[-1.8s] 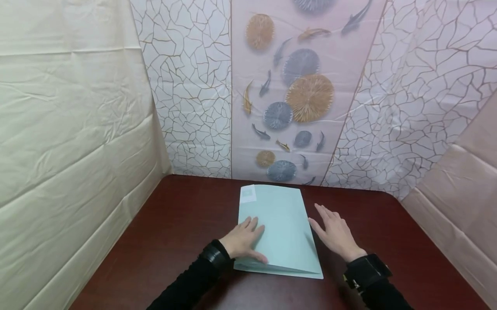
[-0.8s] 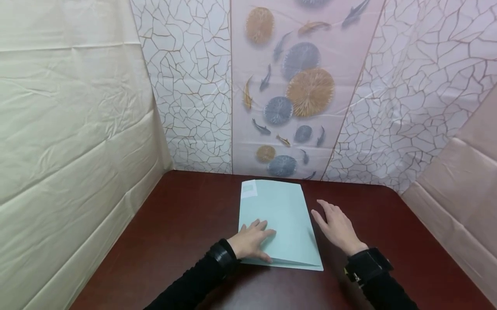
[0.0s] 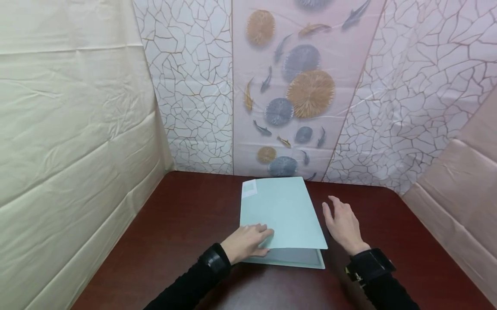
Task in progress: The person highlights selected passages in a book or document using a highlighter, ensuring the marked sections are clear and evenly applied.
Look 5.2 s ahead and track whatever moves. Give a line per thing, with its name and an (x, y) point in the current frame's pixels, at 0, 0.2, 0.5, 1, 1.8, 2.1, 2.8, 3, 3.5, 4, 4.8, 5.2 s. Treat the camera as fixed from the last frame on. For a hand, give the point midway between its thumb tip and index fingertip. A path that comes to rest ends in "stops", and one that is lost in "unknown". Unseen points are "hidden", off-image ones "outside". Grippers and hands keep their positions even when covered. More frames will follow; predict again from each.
mint green folder: (278, 217) (277, 216) (274, 213) (261, 202) (241, 214) (238, 213) (236, 212) stops
left hand: (275, 241) (272, 237) (266, 228) (253, 218) (234, 214) (226, 215) (223, 229) (220, 235) (218, 235) (214, 235) (215, 235) (221, 236)
right hand: (330, 200) (330, 199) (326, 201) (324, 203) (323, 208) stops

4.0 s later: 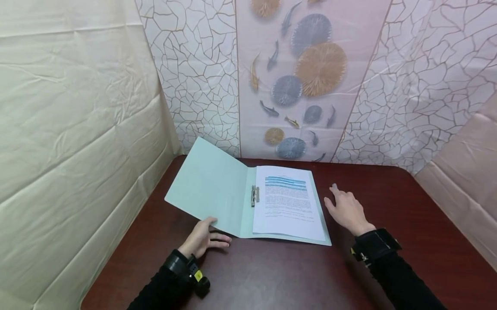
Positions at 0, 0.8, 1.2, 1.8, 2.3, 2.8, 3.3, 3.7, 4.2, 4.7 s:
blue highlighter: hidden hidden hidden (337, 194) (338, 198) (338, 197) (338, 197) (336, 192) (329, 182) (323, 180)
translucent highlighter cap: (335, 186) (335, 186) (335, 186) (334, 185) (334, 185) (335, 186) (332, 186) (329, 182) (317, 172) (308, 182)
left hand: (223, 218) (224, 218) (230, 220) (237, 236) (253, 235) (260, 224) (260, 210) (262, 209) (264, 210) (266, 206)
right hand: (333, 192) (333, 193) (334, 193) (339, 189) (344, 199) (342, 202) (343, 200) (343, 198) (337, 187) (329, 179)

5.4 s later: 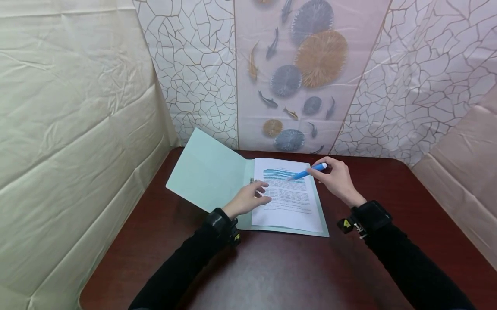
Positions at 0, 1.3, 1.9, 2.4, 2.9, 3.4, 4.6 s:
blue highlighter: (308, 171) (295, 175) (296, 177) (295, 174) (311, 165) (319, 161) (318, 155)
translucent highlighter cap: (291, 179) (282, 185) (282, 185) (279, 181) (273, 207) (268, 231) (263, 240)
left hand: (275, 192) (291, 186) (293, 186) (294, 183) (276, 206) (274, 237) (276, 210)
right hand: (317, 170) (299, 175) (298, 176) (299, 173) (318, 162) (329, 156) (320, 151)

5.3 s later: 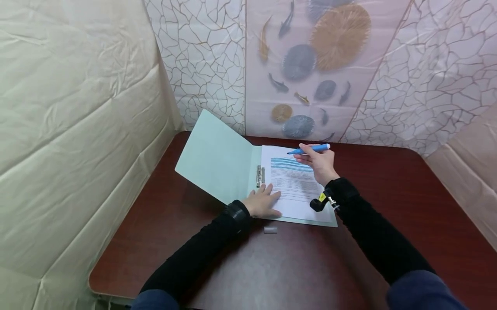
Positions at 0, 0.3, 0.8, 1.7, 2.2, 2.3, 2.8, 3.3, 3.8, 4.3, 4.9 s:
blue highlighter: (308, 150) (299, 153) (288, 158) (286, 163) (285, 164) (285, 164) (284, 163) (283, 163) (284, 163) stops
right hand: (306, 146) (296, 150) (286, 155) (284, 162) stops

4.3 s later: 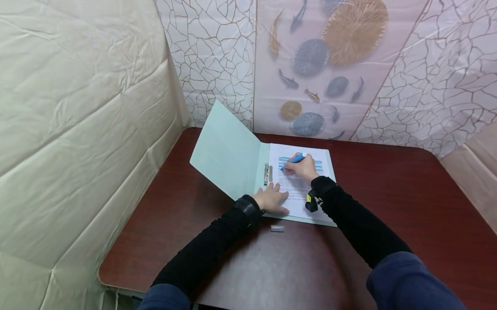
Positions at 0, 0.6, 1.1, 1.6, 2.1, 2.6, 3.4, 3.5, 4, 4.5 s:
blue highlighter: (294, 162) (296, 162) (298, 161) (299, 162) (300, 162) (302, 162) (305, 162) stops
right hand: (291, 163) (293, 164) (295, 165) (296, 164) (298, 164) (299, 164) (302, 165) stops

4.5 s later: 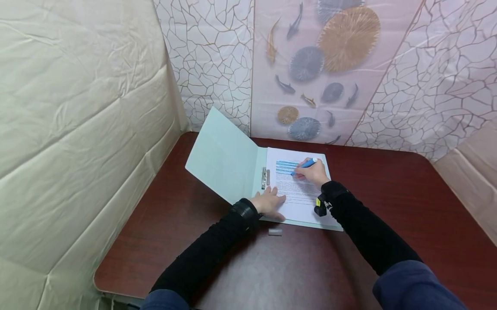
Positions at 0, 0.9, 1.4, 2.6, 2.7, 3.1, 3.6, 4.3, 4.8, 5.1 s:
blue highlighter: (304, 166) (307, 166) (307, 167) (309, 167) (309, 167) (310, 166) (311, 166) stops
right hand: (301, 168) (303, 169) (304, 169) (306, 168) (307, 168) (307, 168) (308, 168) stops

